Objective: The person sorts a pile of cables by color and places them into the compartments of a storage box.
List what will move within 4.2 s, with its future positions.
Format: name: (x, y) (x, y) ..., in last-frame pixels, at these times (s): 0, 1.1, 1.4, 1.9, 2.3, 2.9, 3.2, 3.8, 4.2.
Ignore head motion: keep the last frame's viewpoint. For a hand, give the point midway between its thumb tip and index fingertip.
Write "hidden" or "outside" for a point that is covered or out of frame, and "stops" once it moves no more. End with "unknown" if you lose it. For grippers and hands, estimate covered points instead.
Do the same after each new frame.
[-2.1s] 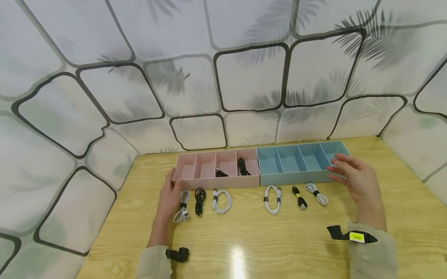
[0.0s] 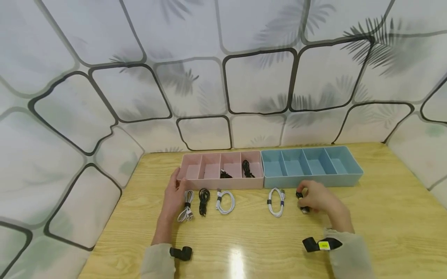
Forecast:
black cable with yellow tie: (302, 202) (303, 202) (302, 202) (296, 201) (284, 197) (260, 187) (246, 179) (227, 171) (220, 169)
right hand: (298, 199) (299, 198) (298, 198) (290, 197) (279, 193) (257, 181) (245, 174) (226, 167) (220, 165)

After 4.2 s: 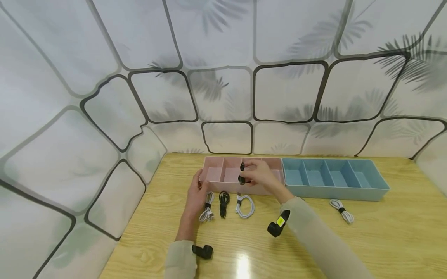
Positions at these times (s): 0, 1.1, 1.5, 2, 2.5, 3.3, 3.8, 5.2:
black cable with yellow tie: (242, 173) (236, 172) (228, 177) stops
right hand: (242, 169) (239, 166) (240, 167) (240, 168) (240, 171) (234, 186) (230, 193) (219, 202)

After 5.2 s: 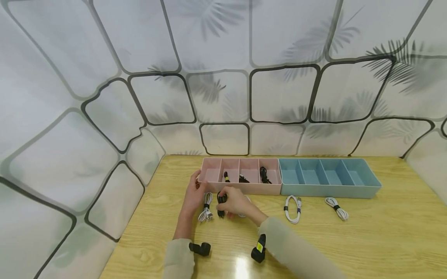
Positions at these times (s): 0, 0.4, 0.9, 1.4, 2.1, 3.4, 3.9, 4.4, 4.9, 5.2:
black coiled cable: (221, 204) (221, 204) (221, 203) (222, 204) (223, 202) (223, 173) (220, 168) (219, 169) (218, 169) (213, 175)
right hand: (218, 202) (220, 201) (218, 201) (222, 202) (224, 199) (225, 171) (220, 167) (218, 170) stops

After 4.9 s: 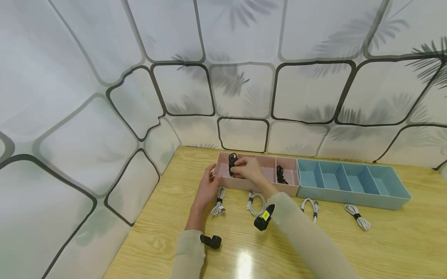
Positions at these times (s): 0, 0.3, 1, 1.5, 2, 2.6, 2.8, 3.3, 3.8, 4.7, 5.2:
white bundled cable with black tie: (219, 201) (219, 201) (219, 201) (219, 201) (219, 201) (219, 201) (219, 201) (220, 204) (225, 207) (237, 205) (253, 200)
right hand: (232, 167) (233, 167) (242, 167) (264, 166) (262, 170) (229, 191) (224, 194) (221, 194) (225, 204) (237, 200) (252, 194)

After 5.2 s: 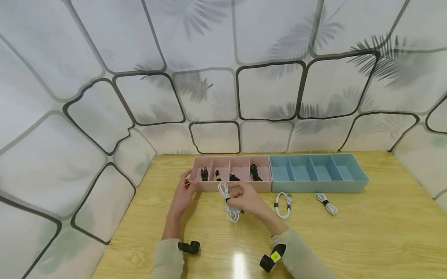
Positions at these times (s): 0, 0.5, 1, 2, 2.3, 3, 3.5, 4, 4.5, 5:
white bundled cable with black tie: (228, 201) (249, 188) (271, 177) (294, 170) (295, 168) (298, 165) (297, 166) (298, 165) (293, 163) (290, 164)
right hand: (226, 195) (248, 185) (270, 173) (295, 167) (296, 165) (298, 164) (298, 163) (299, 162) (294, 158) (290, 162)

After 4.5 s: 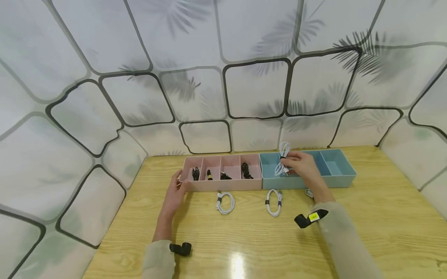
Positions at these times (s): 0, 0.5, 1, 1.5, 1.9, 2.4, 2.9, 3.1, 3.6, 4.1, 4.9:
white bundled cable with black tie: (282, 160) (280, 161) (280, 162) (278, 163) (279, 164) (277, 164) (270, 168) stops
right hand: (283, 155) (280, 159) (281, 158) (281, 158) (282, 159) (280, 159) (281, 159) (281, 159) (283, 157) (289, 161) (292, 169)

